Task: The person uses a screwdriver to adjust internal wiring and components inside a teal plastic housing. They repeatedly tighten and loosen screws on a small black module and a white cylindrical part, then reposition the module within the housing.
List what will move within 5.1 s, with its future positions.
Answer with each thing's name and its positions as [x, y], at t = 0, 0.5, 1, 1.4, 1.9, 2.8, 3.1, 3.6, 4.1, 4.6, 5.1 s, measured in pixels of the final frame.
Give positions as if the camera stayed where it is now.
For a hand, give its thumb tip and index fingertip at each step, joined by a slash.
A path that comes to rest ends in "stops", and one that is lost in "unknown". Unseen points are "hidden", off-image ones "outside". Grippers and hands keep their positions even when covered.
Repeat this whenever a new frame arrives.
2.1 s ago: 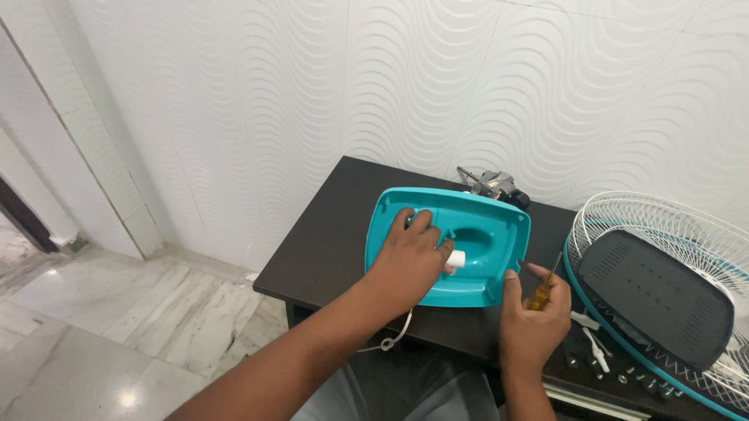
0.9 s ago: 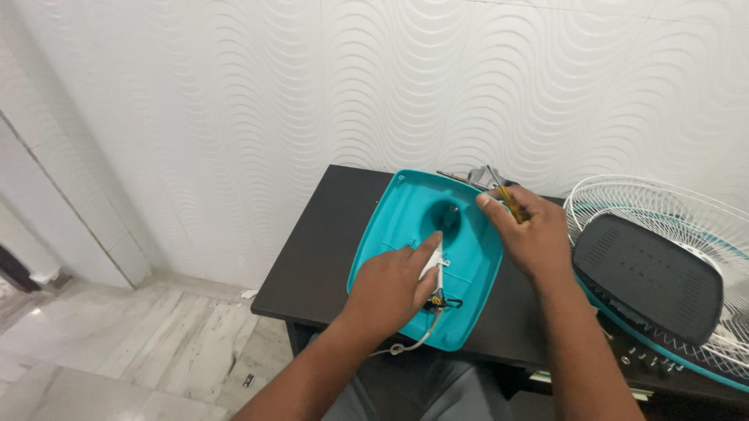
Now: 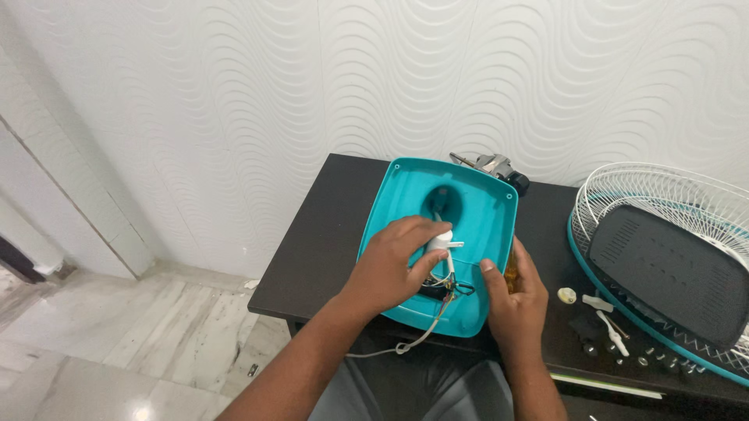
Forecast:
yellow-handled screwdriver: [511, 269] [513, 273] [511, 276] [518, 274] [521, 274] [520, 272] [519, 271] [518, 271] [516, 273] [515, 272] [610, 364]
left hand: [444, 255]/[446, 225] [440, 262]/[437, 231] [438, 257]/[431, 223] [442, 261]/[443, 232] [443, 248]/[444, 231] [444, 251]/[443, 231] [448, 251]/[442, 230] [446, 249]/[439, 227] [447, 251]/[439, 228] [445, 250]/[438, 227] [450, 252]/[444, 229]
right hand: [486, 263]/[504, 234] [489, 264]/[504, 235] [489, 265]/[503, 234] [494, 265]/[508, 235] [495, 265]/[509, 233] [495, 263]/[510, 234] [493, 262]/[508, 235] [491, 263]/[505, 234] [491, 262]/[503, 235] [489, 261]/[499, 237] [586, 345]/[593, 340]

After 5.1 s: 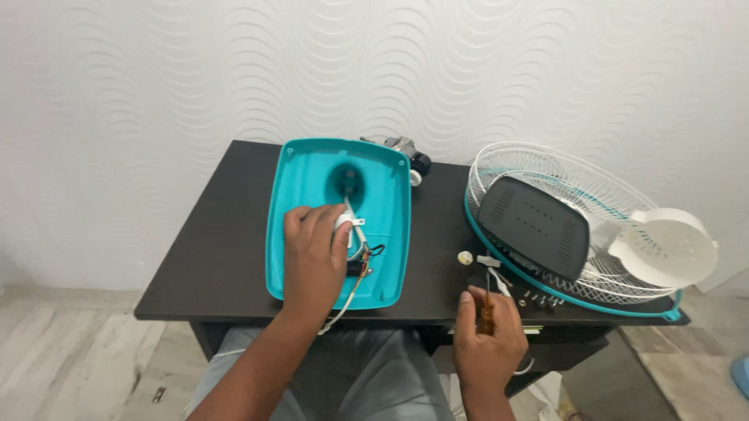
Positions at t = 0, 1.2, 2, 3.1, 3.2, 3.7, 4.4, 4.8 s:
yellow-handled screwdriver: [487, 308] [523, 315] [502, 307] [377, 238] [378, 238] [382, 242] [390, 242] [391, 243]
white cylindrical capacitor: [344, 222] [348, 228] [346, 229] [344, 232] [343, 231] [341, 235] [345, 236] [348, 238]
right hand: [469, 296]/[474, 291] [508, 312]/[513, 312] [484, 305]/[488, 306] [360, 235]/[368, 230] [363, 235]/[370, 231] [361, 242]/[367, 236] [367, 243]/[373, 236] [368, 243]/[374, 237]

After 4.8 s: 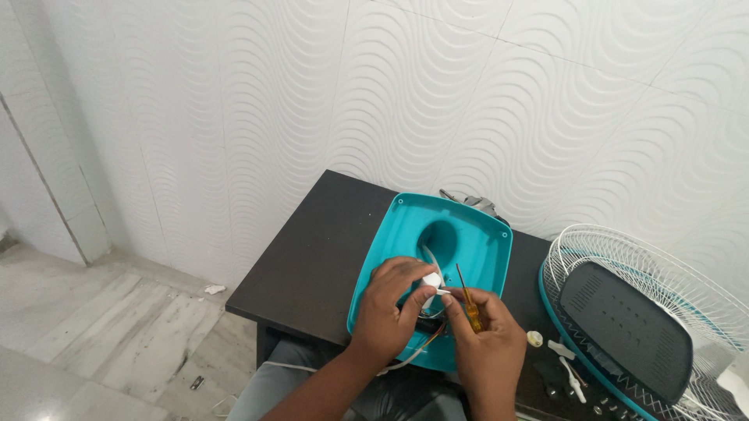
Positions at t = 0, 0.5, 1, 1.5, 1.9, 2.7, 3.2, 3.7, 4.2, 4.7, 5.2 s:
yellow-handled screwdriver: [469, 303] [471, 300] [469, 284] [474, 286] [474, 282] [474, 280] [466, 286] [465, 283] stops
left hand: [435, 287]/[433, 268] [435, 289]/[431, 266] [437, 304]/[433, 260] [425, 304]/[437, 264] stops
right hand: [447, 297]/[452, 291] [451, 294]/[457, 294] [452, 282]/[458, 283] [452, 279]/[458, 282] [453, 279]/[456, 281] [453, 279]/[456, 285] [451, 280]/[458, 275] [450, 277]/[461, 280] stops

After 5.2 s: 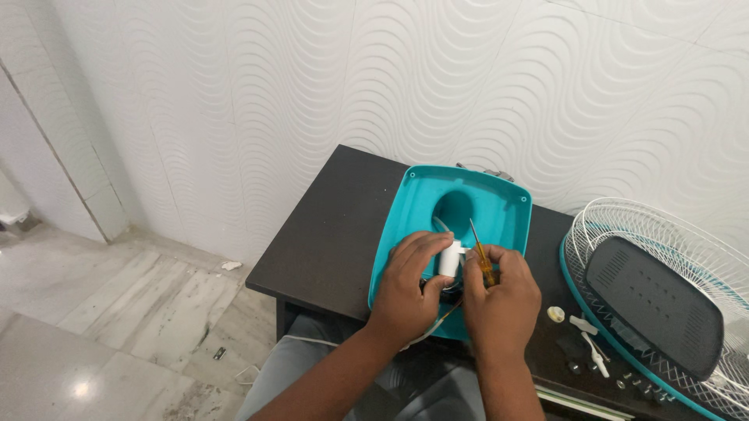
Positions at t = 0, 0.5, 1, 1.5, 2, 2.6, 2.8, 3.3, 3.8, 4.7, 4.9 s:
yellow-handled screwdriver: [482, 256] [482, 250] [489, 255] [491, 258] [518, 274] [526, 273] [521, 274] stops
right hand: [471, 253]/[483, 257] [469, 249]/[479, 263] [471, 255]/[480, 252] [477, 255]/[490, 263] [519, 283]/[528, 269] [524, 283]/[531, 272] [515, 279]/[524, 267] [514, 274]/[522, 266] [515, 272]/[522, 263] [514, 272]/[541, 258] [503, 270]/[542, 250]

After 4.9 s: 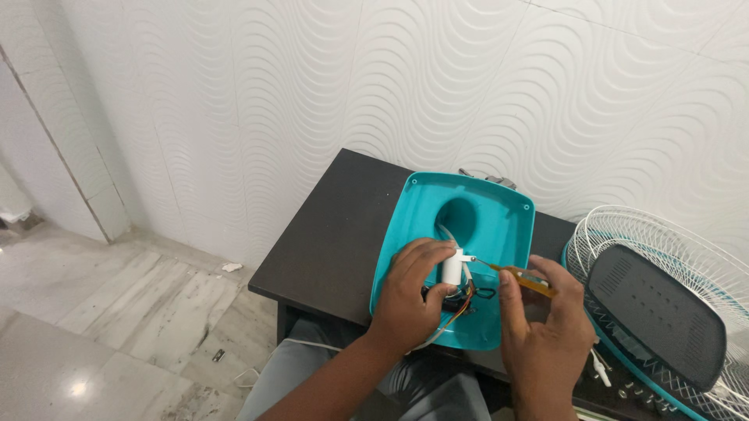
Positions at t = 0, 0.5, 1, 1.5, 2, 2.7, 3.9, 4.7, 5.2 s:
yellow-handled screwdriver: [520, 278] [507, 277] [495, 266] [504, 275] [505, 281] [502, 281] [492, 275] [488, 277] [497, 277]
right hand: [504, 276]/[543, 257] [495, 276]/[527, 253] [506, 276]/[525, 255] [506, 292]/[524, 263] [504, 278]/[529, 286] [510, 307]/[525, 293] [495, 288]/[516, 284] [492, 293]/[508, 288] [506, 300]/[515, 278]

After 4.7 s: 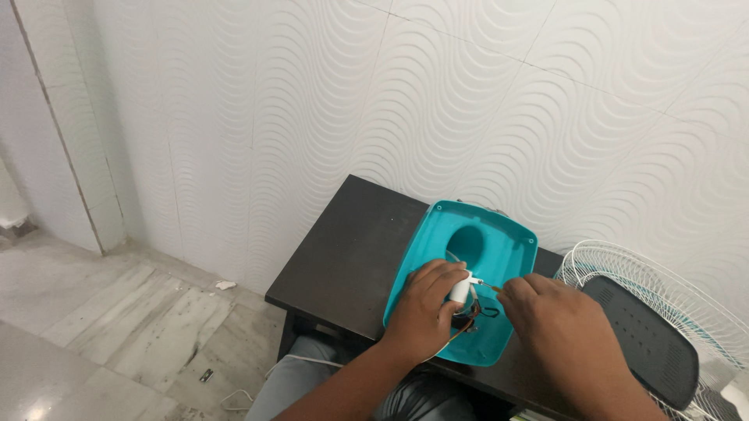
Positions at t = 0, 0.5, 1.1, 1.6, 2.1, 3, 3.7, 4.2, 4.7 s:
yellow-handled screwdriver: [496, 290] [502, 292] [496, 286] [497, 285] [496, 286] [506, 316] [516, 314] [514, 310] [515, 308]
white cylindrical capacitor: [460, 290] [459, 289] [460, 287] [458, 287] [458, 285] [468, 280] [467, 288] [466, 276] [465, 281]
left hand: [457, 307]/[464, 274] [458, 307]/[466, 272] [456, 305]/[465, 271] [455, 304]/[465, 272] [457, 304]/[464, 271] [478, 302]/[482, 279] [472, 297]/[482, 277] [461, 299]/[481, 269] [462, 302]/[481, 270]
right hand: [500, 304]/[513, 301] [510, 312]/[518, 293] [499, 294]/[528, 309] [498, 289]/[519, 297] [504, 305]/[511, 295] [512, 319]/[511, 320] [514, 322]/[521, 312] [510, 314]/[520, 305] [510, 308]/[518, 302]

